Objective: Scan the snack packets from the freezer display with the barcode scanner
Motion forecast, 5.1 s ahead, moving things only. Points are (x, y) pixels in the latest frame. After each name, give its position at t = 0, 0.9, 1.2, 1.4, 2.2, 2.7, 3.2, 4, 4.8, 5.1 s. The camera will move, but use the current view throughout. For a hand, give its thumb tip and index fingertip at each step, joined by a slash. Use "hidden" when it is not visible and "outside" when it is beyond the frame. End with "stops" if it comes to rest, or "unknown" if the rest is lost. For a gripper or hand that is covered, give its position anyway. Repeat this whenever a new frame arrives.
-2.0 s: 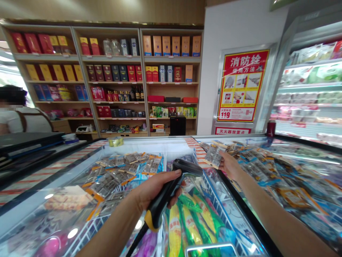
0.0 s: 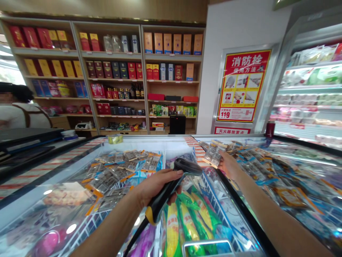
black and yellow barcode scanner: (170, 186) (170, 187) (171, 188) (171, 187) (171, 186) (171, 187) (168, 178) hidden (212, 175) (214, 175)
clear snack packet with brown contents: (213, 156) (213, 156) (213, 157) (213, 157) (213, 157) (213, 157) (193, 166) hidden (168, 149) (168, 149)
left hand: (183, 170)/(182, 183) (182, 171)/(180, 184) (184, 174)/(182, 185) (183, 173)/(181, 187) (184, 173)/(181, 189) (184, 173)/(182, 189) (177, 161)/(176, 172) (195, 158)/(188, 151) (167, 152)/(165, 150) (167, 152)/(165, 151)
right hand: (218, 152)/(215, 152) (217, 153)/(214, 154) (217, 152)/(214, 153) (217, 152)/(214, 152) (217, 153)/(214, 152) (216, 153)/(213, 153) (197, 159)/(201, 162) unknown

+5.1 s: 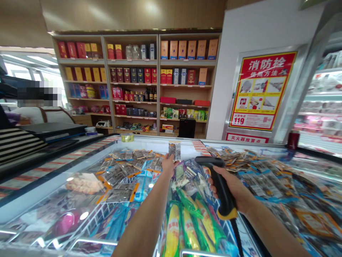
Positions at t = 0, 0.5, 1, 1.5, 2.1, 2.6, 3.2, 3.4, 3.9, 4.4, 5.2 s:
black and yellow barcode scanner: (219, 183) (222, 184) (225, 185) (225, 184) (220, 185) (219, 185) (219, 185) (220, 184) (223, 184) (261, 179) (303, 187)
clear snack packet with brown contents: (175, 151) (174, 151) (174, 152) (174, 151) (175, 152) (176, 152) (178, 152) (178, 153) (177, 152) (154, 156) hidden
left hand: (174, 154)/(171, 153) (174, 154)/(172, 153) (174, 154)/(172, 153) (173, 153)/(172, 153) (178, 155)/(173, 154) (177, 154)/(174, 153) (179, 154)/(177, 154) (179, 154)/(178, 155) (176, 154)/(176, 154) (152, 156)/(151, 154) (251, 181)/(241, 175)
right hand: (212, 168)/(213, 175) (214, 169)/(212, 175) (216, 170)/(216, 177) (216, 170)/(215, 176) (212, 170)/(210, 178) (211, 170)/(210, 176) (211, 169)/(210, 176) (211, 168)/(210, 175) (214, 168)/(213, 174) (249, 165)/(250, 172) (294, 173)/(292, 177)

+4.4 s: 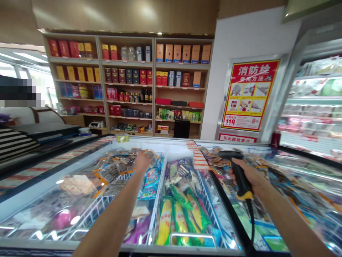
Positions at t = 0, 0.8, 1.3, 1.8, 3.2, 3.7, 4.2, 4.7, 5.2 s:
black and yellow barcode scanner: (239, 171) (273, 178) (270, 177) (214, 174) (211, 179) (206, 182) (206, 185) (209, 181) (227, 174)
blue-edged snack packet: hidden hidden (223, 167) (179, 161) (179, 169) (165, 155) (163, 153) (159, 153) (150, 158)
left hand: (147, 155)/(146, 154) (235, 175)/(227, 171) (219, 167)/(218, 162) (175, 157)/(176, 156) (175, 171)/(174, 163) (161, 160)/(159, 153) (159, 158)/(156, 151) (154, 158)/(152, 151) (148, 158)/(150, 150)
right hand: (231, 160)/(231, 166) (267, 166)/(265, 170) (264, 165)/(262, 170) (209, 161)/(207, 168) (205, 165)/(203, 171) (200, 169)/(199, 176) (198, 171)/(197, 179) (201, 169)/(200, 174) (220, 162)/(217, 166)

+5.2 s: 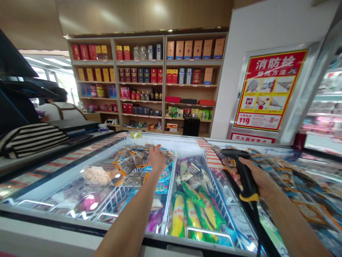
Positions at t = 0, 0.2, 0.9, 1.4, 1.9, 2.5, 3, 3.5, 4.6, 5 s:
black and yellow barcode scanner: (244, 173) (250, 171) (275, 178) (284, 183) (271, 183) (233, 175) (222, 180) (219, 178) (222, 177) (223, 175)
orange-edged snack packet: hidden hidden hidden hidden (212, 167) (178, 150) (177, 149) (177, 149) (170, 150) (159, 152)
left hand: (161, 153)/(162, 145) (177, 162)/(181, 160) (215, 165)/(216, 160) (231, 168)/(225, 162) (204, 164)/(206, 163) (175, 156)/(175, 152) (175, 157)/(172, 153) (175, 157)/(172, 153) (164, 155)/(163, 153) (158, 153)/(156, 151)
right hand: (236, 160)/(233, 164) (243, 159)/(242, 165) (266, 165)/(266, 170) (276, 169)/(276, 175) (263, 168)/(261, 175) (226, 162)/(224, 168) (215, 165)/(213, 172) (212, 163)/(211, 171) (215, 162)/(213, 168) (217, 161)/(214, 166)

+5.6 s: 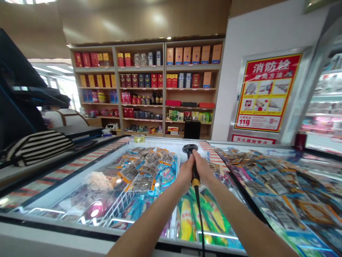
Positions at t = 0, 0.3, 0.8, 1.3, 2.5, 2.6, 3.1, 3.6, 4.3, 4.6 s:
black and yellow barcode scanner: (193, 163) (180, 165) (184, 169) (196, 173) (188, 167) (190, 164) (193, 169) (195, 173) (202, 177) (203, 179)
orange-edged snack packet: hidden hidden (221, 157) (235, 173) (232, 173) (232, 173) (230, 163) (232, 159) (235, 154) (235, 153)
left hand: (194, 154)/(201, 162) (181, 155)/(184, 165) (184, 162)/(190, 166) (199, 161)/(204, 171) (191, 155)/(195, 161) (192, 153)/(196, 159) (198, 158)/(201, 166) (203, 160)/(204, 173) (212, 165)/(209, 177) (213, 166)/(210, 178)
right hand: (194, 153)/(190, 161) (211, 161)/(212, 157) (223, 157)/(221, 156) (237, 165)/(236, 165) (235, 173)/(235, 178) (231, 172)/(232, 176) (235, 172)/(229, 169) unknown

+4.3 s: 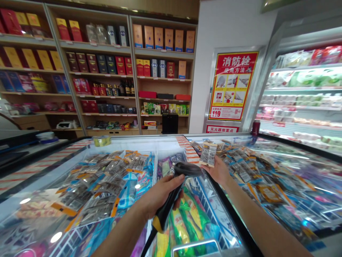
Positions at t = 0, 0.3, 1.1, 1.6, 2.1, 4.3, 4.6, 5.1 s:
black and yellow barcode scanner: (173, 192) (174, 194) (135, 178) (100, 183) (125, 182) (151, 188) (149, 186) (147, 186)
orange-edged snack packet: (208, 153) (208, 153) (198, 164) (151, 171) (150, 173) hidden hidden hidden
blue-edged snack packet: hidden hidden hidden hidden hidden hidden (195, 178) (196, 191)
left hand: (184, 174)/(182, 188) (186, 176)/(183, 189) (145, 160)/(143, 172) (108, 164)/(109, 177) (137, 165)/(134, 176) (162, 171)/(161, 184) (158, 169)/(158, 181) (158, 169)/(156, 181)
right hand: (212, 155)/(207, 152) (213, 155)/(207, 151) (202, 160)/(199, 161) (155, 164)/(155, 164) (192, 159)/(192, 158) unknown

